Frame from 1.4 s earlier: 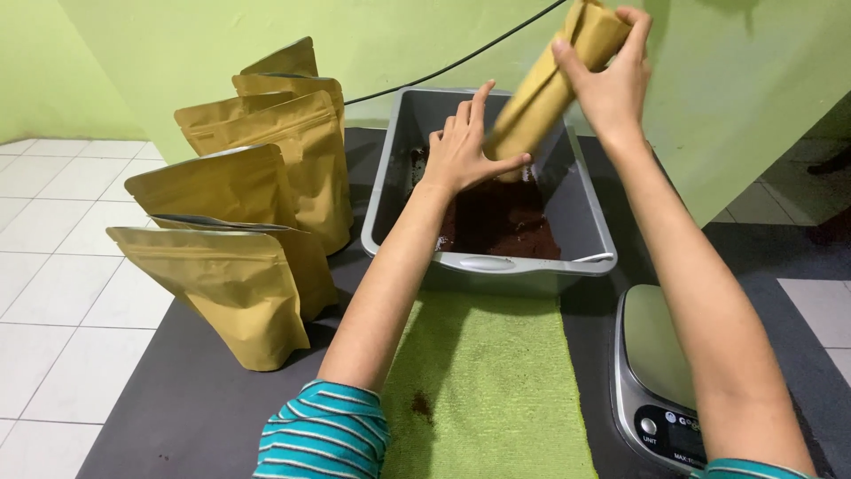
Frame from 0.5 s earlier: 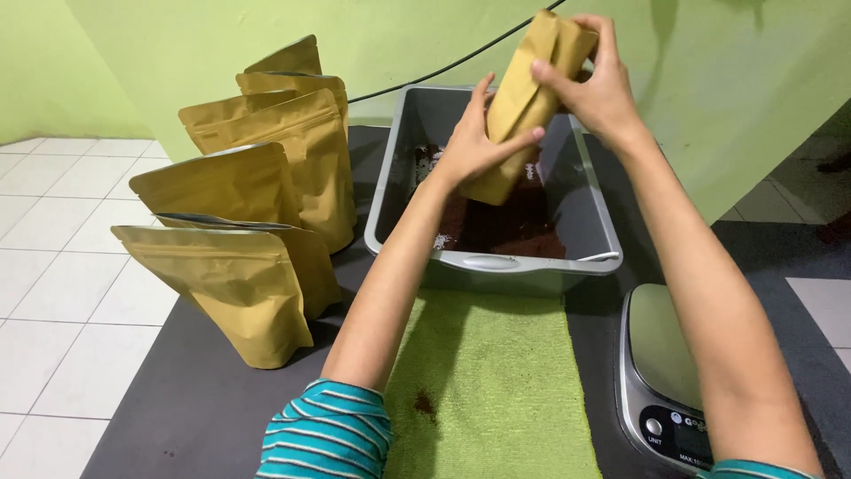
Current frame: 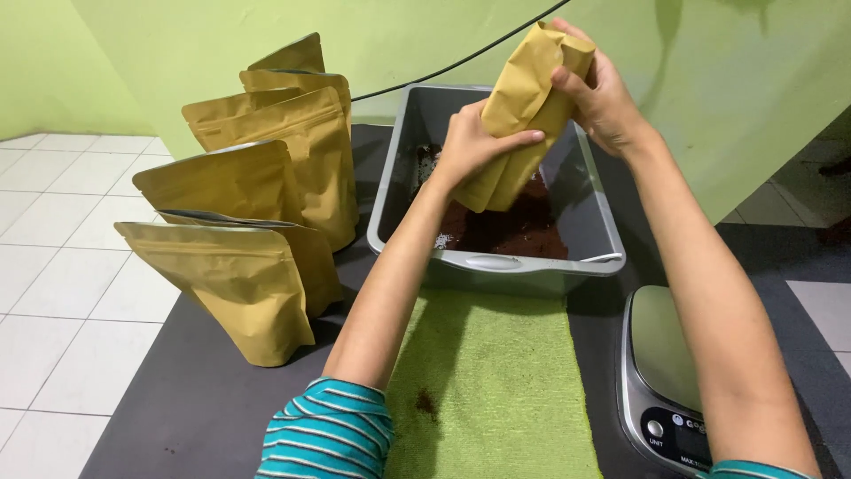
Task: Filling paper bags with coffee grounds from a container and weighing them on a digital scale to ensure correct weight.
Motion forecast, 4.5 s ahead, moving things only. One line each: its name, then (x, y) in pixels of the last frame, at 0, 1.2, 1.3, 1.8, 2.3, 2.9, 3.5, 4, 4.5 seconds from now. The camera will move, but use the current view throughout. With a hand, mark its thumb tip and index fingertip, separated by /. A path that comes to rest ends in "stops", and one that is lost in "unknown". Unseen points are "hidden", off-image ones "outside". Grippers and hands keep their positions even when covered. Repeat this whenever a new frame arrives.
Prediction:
kraft paper pouch: (521, 117) (533, 101) (535, 88) (510, 93) (533, 117) (638, 122) (651, 126) stops
kraft paper pouch: (234, 289) (234, 289) (234, 289) (234, 289) (234, 289) (234, 289) (234, 289) (238, 299) (247, 327)
left hand: (542, 137)/(520, 111) (539, 155)/(512, 89) (534, 145)/(507, 86) (536, 142)/(502, 84) (510, 125)/(484, 55) (449, 134)/(441, 79) (558, 41)/outside outside outside
right hand: (556, 69)/(552, 20) (567, 26)/(580, 31) (603, 4)/(585, 21) (536, 83)/(544, 92) (561, 113)/(553, 115) (657, 149)/(655, 137) (665, 92)/(723, 22) (253, 264)/(252, 230) (285, 281)/(221, 266)

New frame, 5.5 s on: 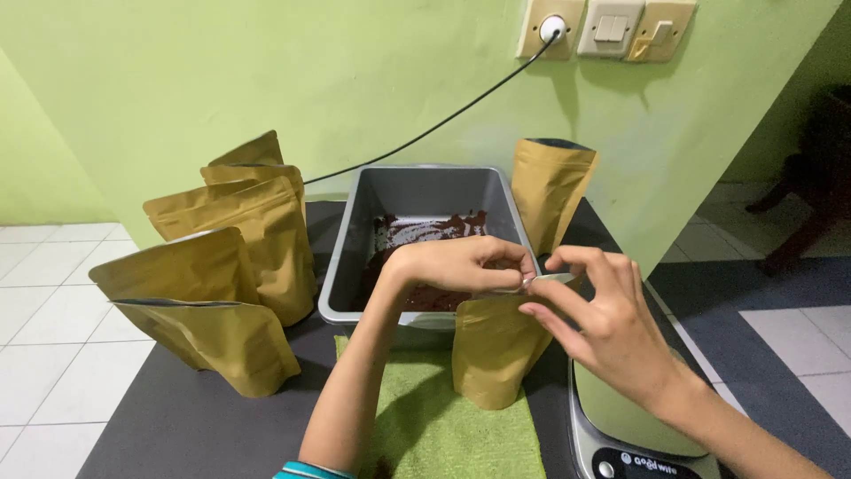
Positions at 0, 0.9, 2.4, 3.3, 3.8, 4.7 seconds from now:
kraft paper pouch: (503, 343) (497, 352) (520, 203) (442, 167) (465, 175) (456, 158)
left hand: (524, 280)/(522, 293) (491, 299)/(468, 301) (511, 265)/(489, 158) (460, 187)/(433, 154) (493, 168)/(399, 135) (449, 220)/(426, 160)
right hand: (530, 307)/(533, 287) (536, 332)/(540, 341) (595, 152)/(575, 185) (555, 140)/(542, 132) (514, 203)/(505, 218) (433, 158)/(444, 92)

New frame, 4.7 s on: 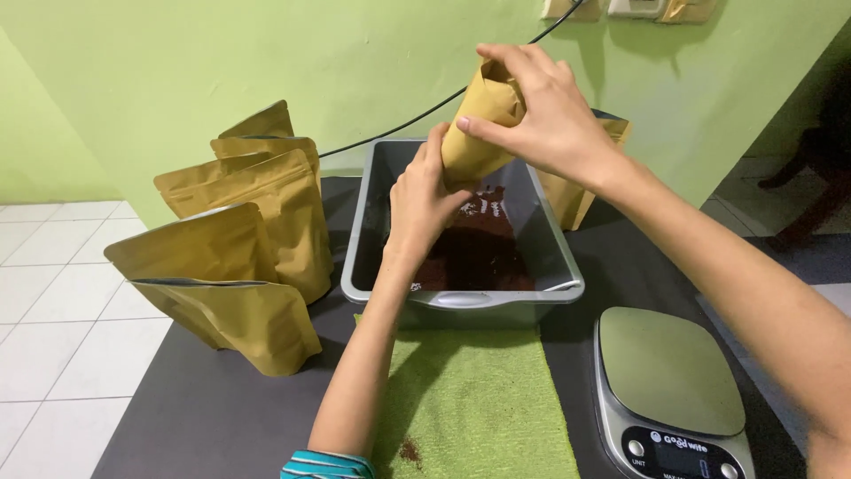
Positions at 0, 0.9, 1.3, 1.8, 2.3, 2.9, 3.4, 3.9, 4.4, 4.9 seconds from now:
kraft paper pouch: (481, 126) (489, 127) (534, 159) (531, 149) (528, 150) (530, 148) (527, 152) (508, 173) (456, 106) (693, 132)
left hand: (472, 194)/(448, 128) (477, 192)/(435, 95) (470, 160)/(429, 97) (477, 176)/(454, 121) (475, 176)/(456, 125) (476, 177)/(458, 129) (477, 181)/(459, 129) (417, 117)/(455, 137) (498, 160)/(398, 82) (528, 152)/(456, 59)
right hand: (463, 125)/(475, 51) (469, 159)/(518, 28) (539, 114)/(594, 88) (508, 133)/(576, 68) (515, 128)/(579, 72) (513, 131)/(579, 65) (506, 139)/(568, 75) (479, 210)/(521, 110) (516, 182)/(524, 148) (746, 133)/(750, 126)

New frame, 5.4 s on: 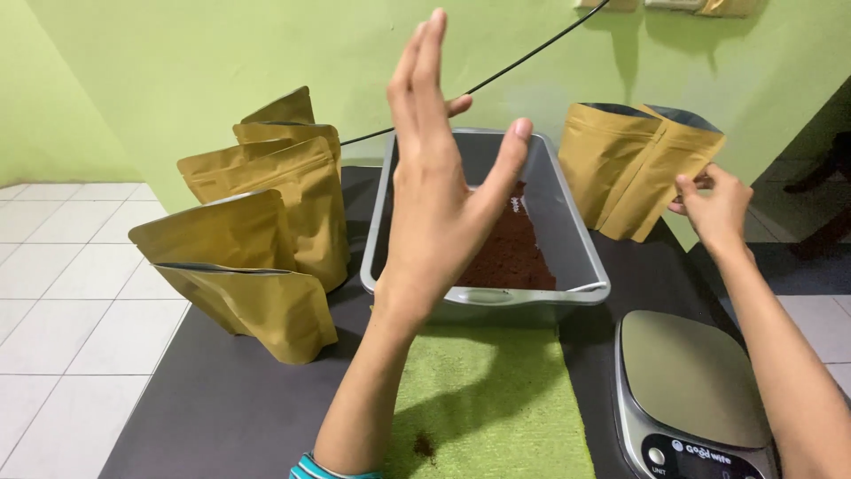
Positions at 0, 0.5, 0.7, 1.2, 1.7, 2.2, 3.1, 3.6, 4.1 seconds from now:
kraft paper pouch: (662, 173) (682, 166) stops
kraft paper pouch: (266, 311) (266, 311) (266, 311) (381, 319) (543, 346) (541, 347) (540, 363) (568, 356) (598, 198)
left hand: (520, 120)/(437, 20) (158, 107)/(46, 51) outside (220, 143)/(212, 90) (582, 287)/(570, 284) (583, 291)/(568, 309) (538, 309)/(526, 317) (546, 231)/(539, 257) (619, 219)/(602, 160)
right hand: (679, 174)/(685, 192) (527, 200)/(538, 208) (346, 284)/(327, 234) (462, 275)/(427, 248) (604, 311)/(588, 274) (578, 341)/(588, 300) (624, 347)/(589, 355) (594, 310)/(596, 303) (687, 109)/(673, 109)

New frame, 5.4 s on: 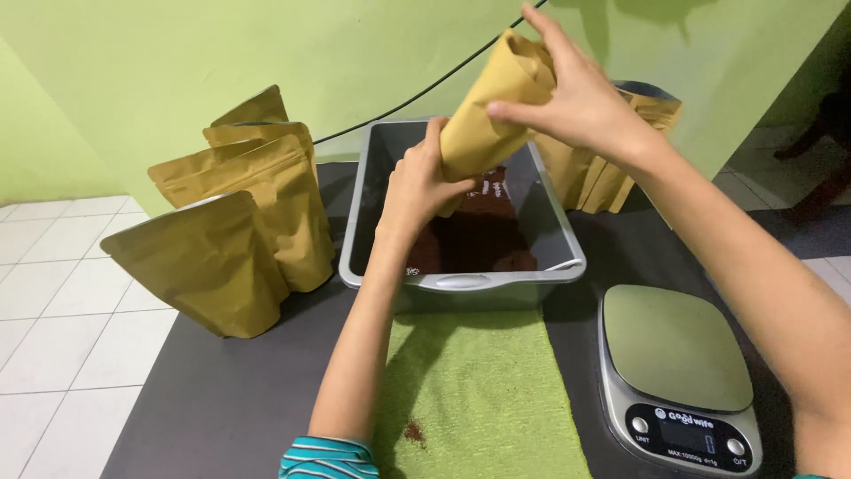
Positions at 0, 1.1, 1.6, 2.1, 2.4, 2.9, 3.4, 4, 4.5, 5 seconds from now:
kraft paper pouch: (489, 117) (532, 127) (515, 142) (487, 134) (508, 133) (533, 143) (500, 137) (531, 130) (522, 112) (525, 149)
left hand: (473, 185)/(451, 132) (434, 133)/(393, 83) (443, 153)/(414, 109) (483, 190)/(456, 156) (478, 185)/(438, 122) (447, 162)/(426, 139) (495, 222)/(475, 132) (459, 169)/(417, 98) (510, 211)/(467, 81) (497, 143)/(557, 135)
right hand: (487, 112)/(526, 8) (525, 91)/(584, 41) (520, 99)/(564, 65) (490, 159)/(535, 27) (520, 107)/(563, 38) (542, 112)/(594, 64) (507, 138)/(546, 23) (528, 107)/(580, 48) (515, 139)/(590, 39) (567, 126)/(552, 119)

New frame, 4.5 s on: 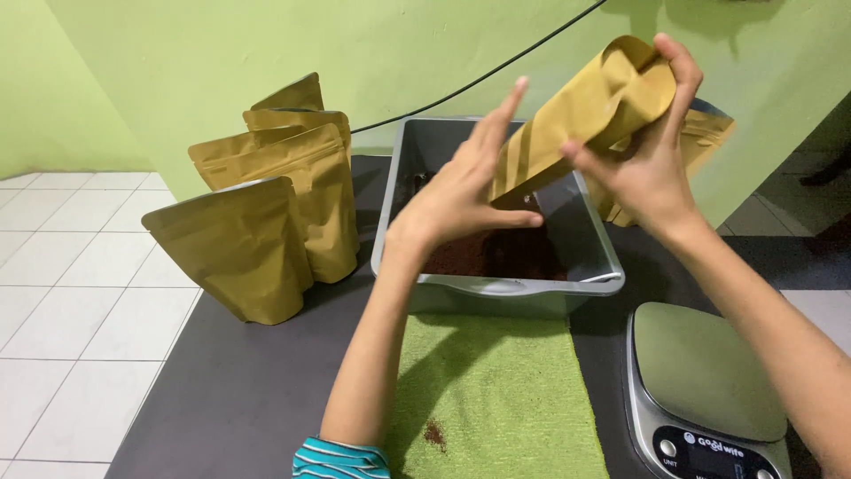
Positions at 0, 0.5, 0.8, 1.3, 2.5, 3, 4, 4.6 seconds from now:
kraft paper pouch: (578, 120) (574, 157) (707, 111) (660, 185) (673, 187) stops
kraft paper pouch: (238, 249) (238, 249) (238, 249) (243, 253) (543, 347) (538, 368) (622, 367) (620, 236)
left hand: (549, 219)/(520, 84) (540, 149)/(610, 145) (455, 118)/(444, 29) (242, 210)/(211, 177) (587, 294)/(532, 304) (592, 355)/(573, 347) (566, 269)/(650, 228) (606, 264)/(620, 204)
right hand: (563, 147)/(658, 48) (619, 136)/(601, 129) (745, 139)/(767, 134) (677, 209)/(683, 211) (594, 335)/(604, 279) (639, 356)/(613, 346) (709, 240)/(695, 260) (776, 138)/(749, 150)

